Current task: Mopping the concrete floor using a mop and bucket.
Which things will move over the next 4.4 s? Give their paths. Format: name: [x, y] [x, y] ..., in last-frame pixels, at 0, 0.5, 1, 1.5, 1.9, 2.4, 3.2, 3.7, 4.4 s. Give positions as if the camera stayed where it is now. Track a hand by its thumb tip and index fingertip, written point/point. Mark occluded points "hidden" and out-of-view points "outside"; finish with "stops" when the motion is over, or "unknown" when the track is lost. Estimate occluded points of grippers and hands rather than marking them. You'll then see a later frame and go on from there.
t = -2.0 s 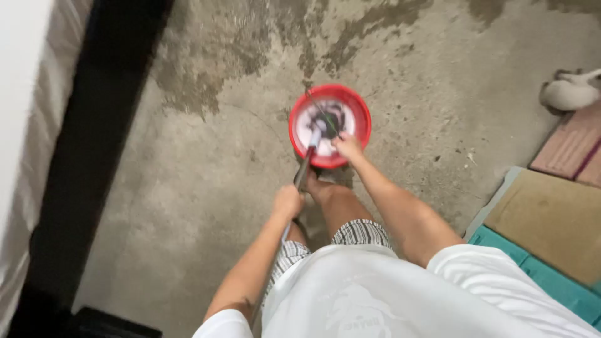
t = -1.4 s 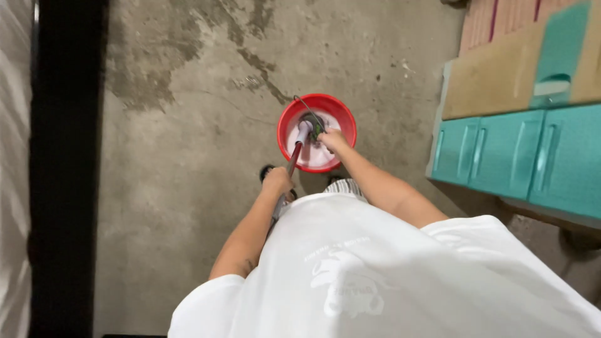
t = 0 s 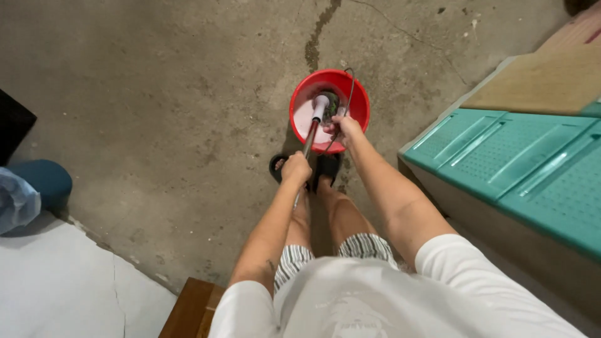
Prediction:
mop with metal handle: [308, 144] [303, 163] [290, 173] [292, 204] [293, 192] [280, 200] [282, 202] [281, 185] [271, 175]
red plastic bucket: [330, 111] [315, 132] [298, 136] stops
left hand: [304, 165]/[301, 162] [299, 181]/[296, 178] [288, 187]/[284, 184] [290, 219]/[287, 212] [298, 195]/[296, 194] [296, 183]/[292, 191] [293, 191]/[296, 203] [282, 188]/[276, 187] [272, 181]/[266, 179]
right hand: [333, 117]/[332, 118] [341, 143]/[339, 149] [330, 171]/[327, 175] [318, 141]/[310, 152] [296, 163]/[293, 168] [287, 142]/[290, 146] [291, 143]/[296, 151] [288, 143]/[290, 153] [275, 137]/[278, 145]

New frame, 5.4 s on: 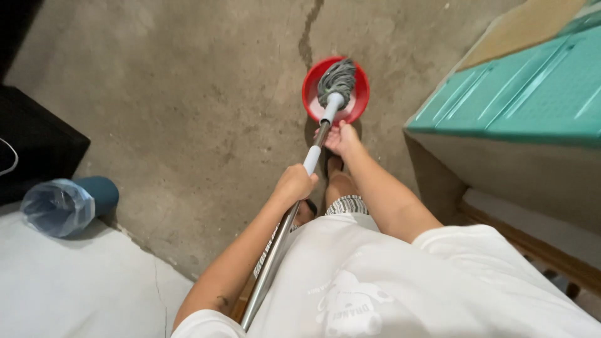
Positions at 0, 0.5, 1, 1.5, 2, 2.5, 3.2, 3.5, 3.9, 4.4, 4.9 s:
mop with metal handle: [309, 165] [323, 26] outside outside outside outside outside outside outside outside outside
left hand: [314, 178]/[304, 180] [340, 51]/[317, 41] outside outside outside outside outside outside outside outside outside
right hand: [342, 119]/[324, 124] outside outside outside outside outside outside outside outside outside outside

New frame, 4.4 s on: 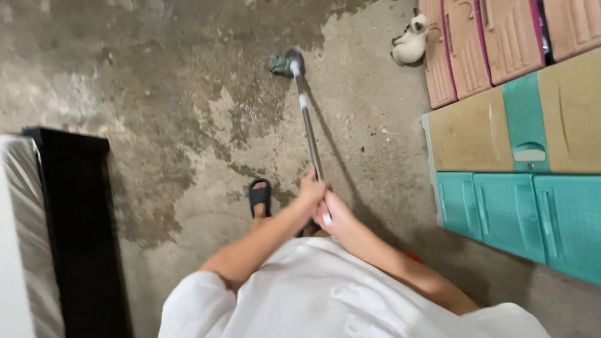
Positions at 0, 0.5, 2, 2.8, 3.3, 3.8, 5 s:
mop with metal handle: [308, 127] [295, 110] [349, 109] [402, 70] [402, 69] [386, 83] [363, 113]
left hand: [328, 183]/[318, 167] [309, 154]/[307, 144] [330, 169]/[332, 162] [375, 126]/[375, 113] [379, 119]/[378, 107] [364, 140]/[359, 123] [347, 170]/[348, 154]
right hand: [319, 183]/[312, 187] [301, 154]/[298, 160] [325, 173]/[318, 174] [372, 124]/[364, 128] [369, 118]/[367, 125] [353, 138]/[349, 142] [344, 171]/[339, 172]

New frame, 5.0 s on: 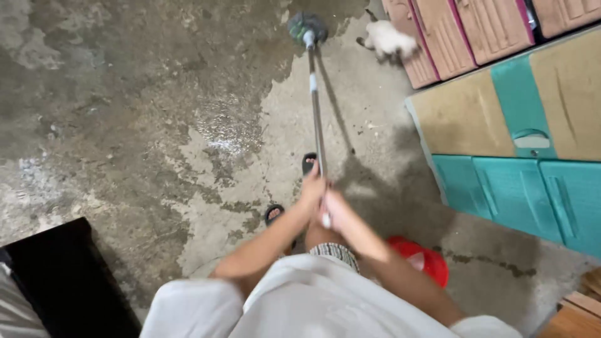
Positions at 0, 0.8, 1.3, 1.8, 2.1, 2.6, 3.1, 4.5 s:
mop with metal handle: [316, 113] [282, 64] [334, 102] [341, 121] [353, 87] [372, 84] [358, 139] [350, 172]
left hand: [325, 175]/[319, 157] [302, 110]/[300, 102] [341, 161]/[340, 149] [343, 196]/[334, 176] [358, 151]/[349, 135] [370, 136]/[364, 128] [355, 212]/[343, 190] [345, 229]/[339, 205]
right hand: [321, 181]/[318, 183] [299, 121]/[298, 129] [337, 167]/[332, 171] [340, 212]/[330, 222] [349, 165]/[344, 167] [366, 143]/[362, 153] [350, 217]/[346, 226] [337, 234]/[334, 247]

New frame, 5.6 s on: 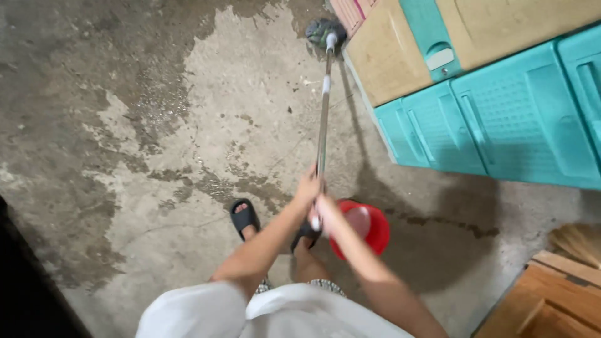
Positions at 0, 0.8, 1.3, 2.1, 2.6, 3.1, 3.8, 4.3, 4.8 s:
mop with metal handle: [324, 117] [339, 54] [327, 80] [298, 69] [327, 99] [306, 72] [267, 81] [265, 53] [278, 14]
left hand: [321, 177]/[317, 161] [350, 111]/[338, 100] [341, 155]/[331, 144] [325, 131]/[313, 116] [341, 168]/[327, 152] [332, 143]/[321, 135] [317, 148]/[314, 142] [308, 117]/[297, 114] [314, 64]/[314, 73]
right hand: [314, 186]/[311, 198] [344, 123]/[342, 132] [336, 172]/[331, 183] [322, 145]/[327, 161] [339, 185]/[335, 197] [333, 160]/[331, 173] [315, 162]/[327, 182] [308, 124]/[311, 139] [308, 76]/[310, 92]

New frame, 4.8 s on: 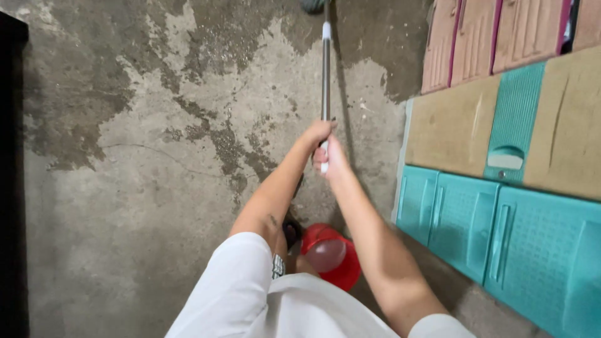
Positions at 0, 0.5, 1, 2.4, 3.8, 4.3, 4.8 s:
mop with metal handle: [326, 70] [290, 119] [279, 141] [185, 76] [153, 65] [147, 102] [188, 130]
left hand: [335, 123]/[332, 130] [305, 181]/[303, 183] [301, 196]/[300, 198] [212, 119]/[215, 123] [198, 108]/[204, 114] [194, 131]/[203, 137] [235, 166]/[237, 169]
right hand: [327, 133]/[323, 148] [304, 195]/[298, 214] [299, 215]/[290, 235] [211, 128]/[209, 147] [184, 120]/[185, 136] [179, 145]/[184, 161] [227, 181]/[224, 197]

